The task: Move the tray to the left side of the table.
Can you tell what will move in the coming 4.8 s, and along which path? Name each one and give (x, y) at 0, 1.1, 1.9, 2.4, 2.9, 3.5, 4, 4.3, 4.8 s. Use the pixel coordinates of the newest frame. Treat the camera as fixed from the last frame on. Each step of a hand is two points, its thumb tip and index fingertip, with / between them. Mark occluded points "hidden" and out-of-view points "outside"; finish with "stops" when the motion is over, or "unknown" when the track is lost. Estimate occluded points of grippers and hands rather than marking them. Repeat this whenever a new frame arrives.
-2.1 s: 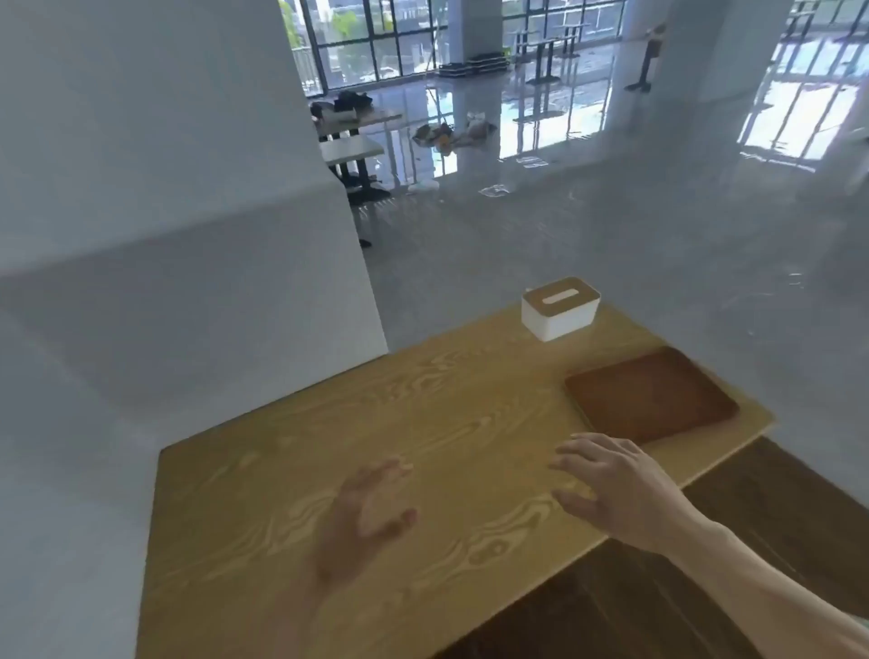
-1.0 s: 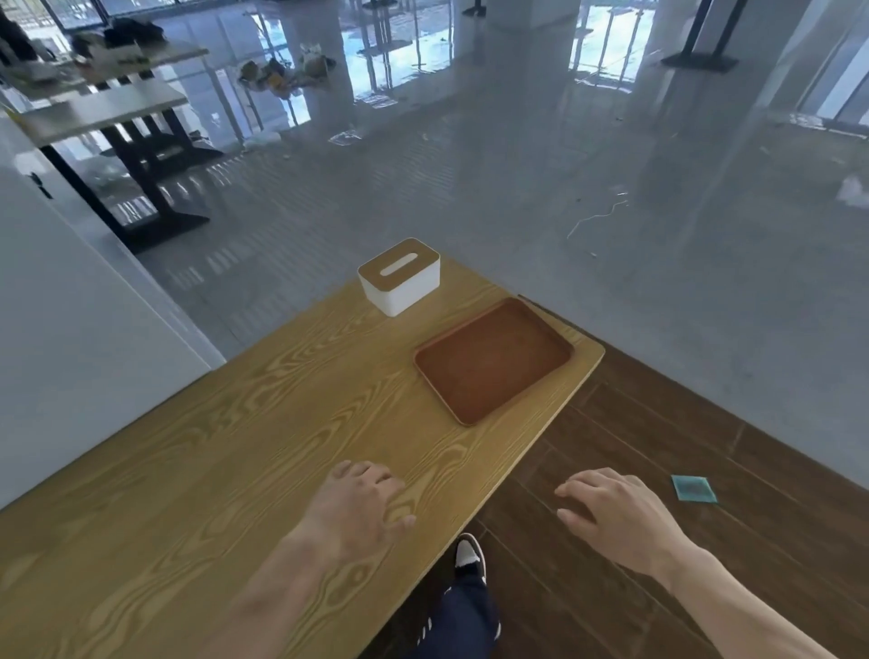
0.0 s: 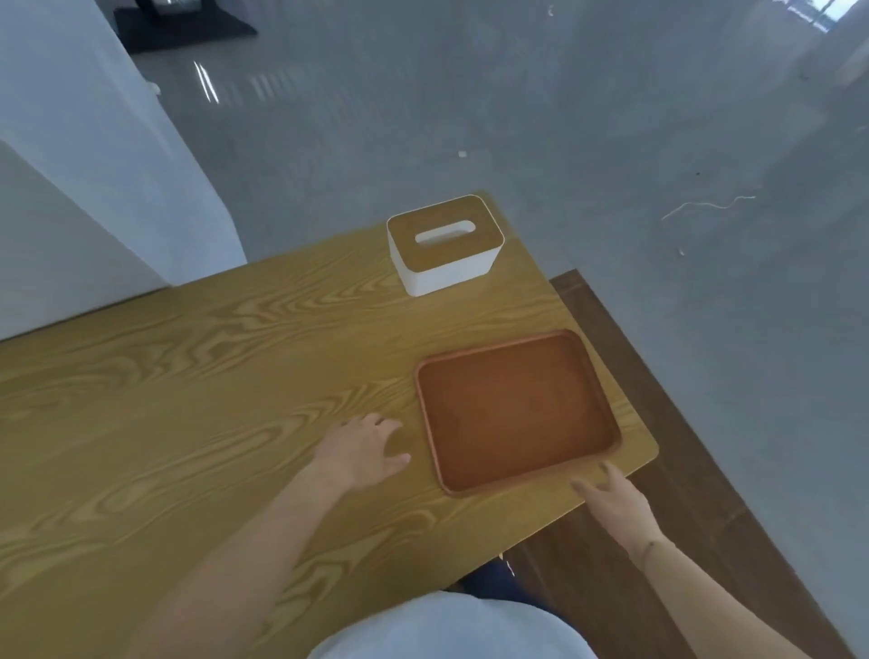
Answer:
brown wooden tray: (516, 410) (514, 397) (316, 520) outside outside outside (85, 487) (116, 450) (123, 443)
left hand: (412, 449)/(398, 416) (402, 418)/(398, 368) outside/(82, 635) outside outside outside outside outside outside
right hand: (575, 478)/(605, 461) (607, 429)/(617, 398) (444, 469)/(440, 425) outside/(218, 636) outside (171, 544)/(177, 495) (208, 495)/(234, 457) (219, 472)/(251, 439) (222, 469)/(252, 438)

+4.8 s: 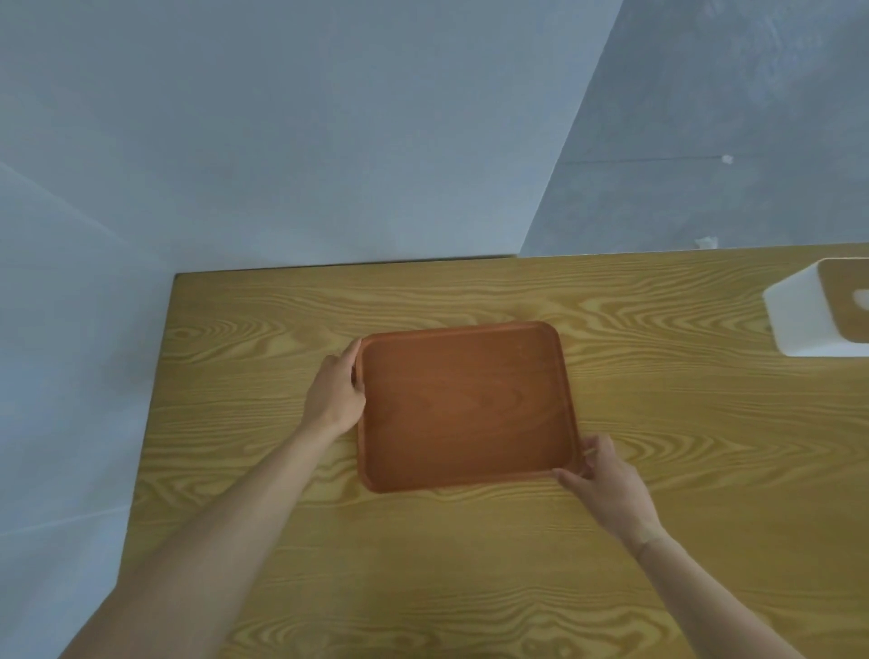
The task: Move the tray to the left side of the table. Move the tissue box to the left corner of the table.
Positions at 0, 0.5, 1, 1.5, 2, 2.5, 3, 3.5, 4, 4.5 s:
brown wooden tray: (467, 405) (465, 405) (466, 391) (457, 330) (457, 318) (457, 329) stops
left hand: (358, 378)/(357, 335) (395, 475)/(352, 425) (394, 469)/(352, 410) (387, 405)/(348, 347) (385, 393)/(344, 337) (421, 441)/(404, 409) (643, 547)/(634, 481) outside outside outside
right hand: (553, 471)/(579, 448) (549, 482)/(585, 422) (548, 465)/(579, 408) (535, 397)/(565, 347) (535, 391)/(565, 341) (565, 455)/(575, 424) (812, 645)/(807, 588) outside outside outside

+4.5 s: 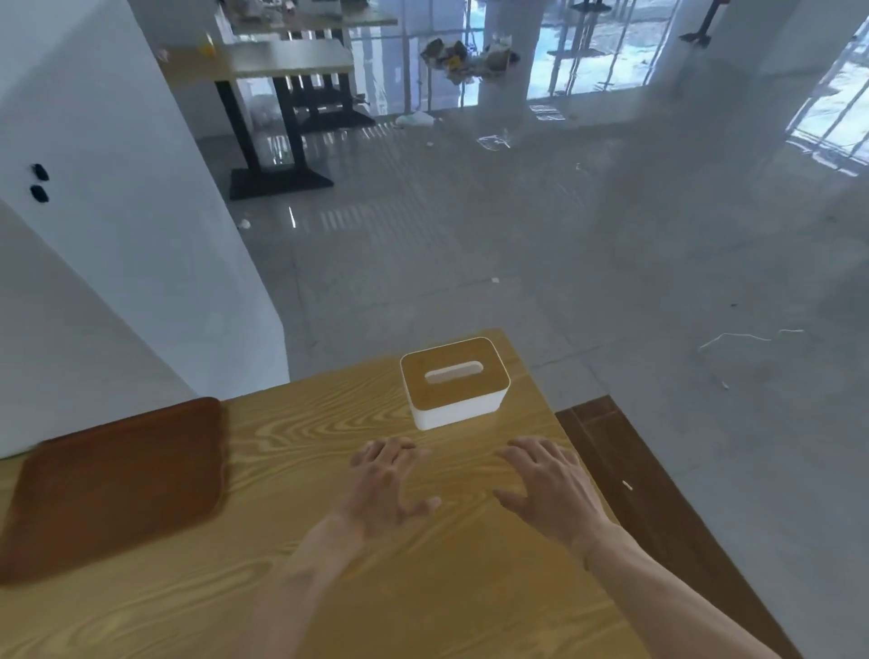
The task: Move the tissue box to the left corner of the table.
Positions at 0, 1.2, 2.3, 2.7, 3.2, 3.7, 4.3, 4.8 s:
white tissue box with wooden lid: (455, 380) (450, 386) (302, 556) outside outside outside outside outside
left hand: (439, 499)/(426, 452) (442, 414)/(416, 345) outside/(202, 559) outside outside outside outside outside
right hand: (491, 491)/(495, 450) (482, 406)/(461, 333) (350, 612)/(273, 505) outside outside outside outside outside

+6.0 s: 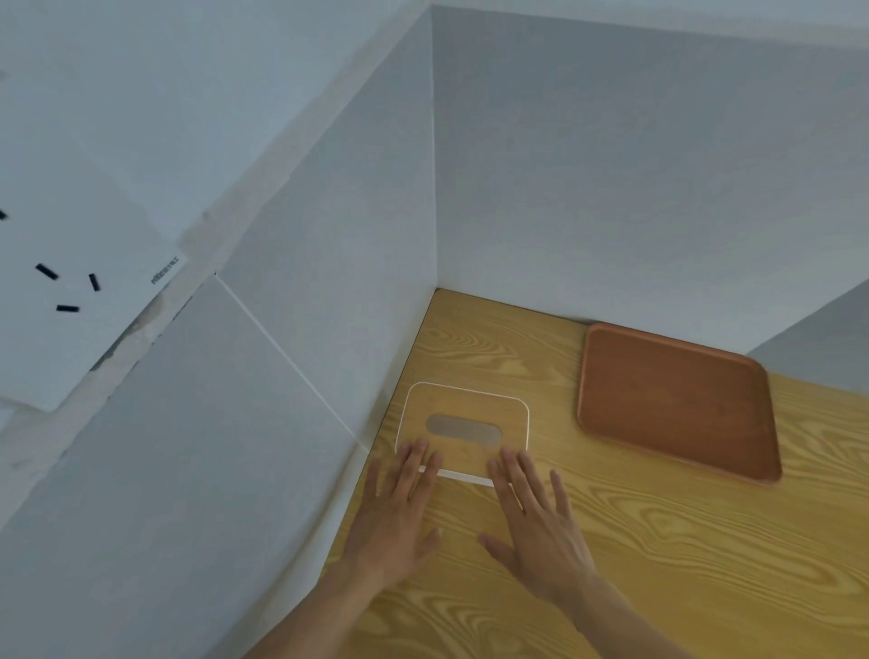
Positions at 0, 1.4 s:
white tissue box with wooden lid: (463, 432) (472, 309)
left hand: (441, 528)/(434, 453) (467, 364)/(450, 312)
right hand: (480, 532)/(497, 461) (487, 366)/(491, 322)

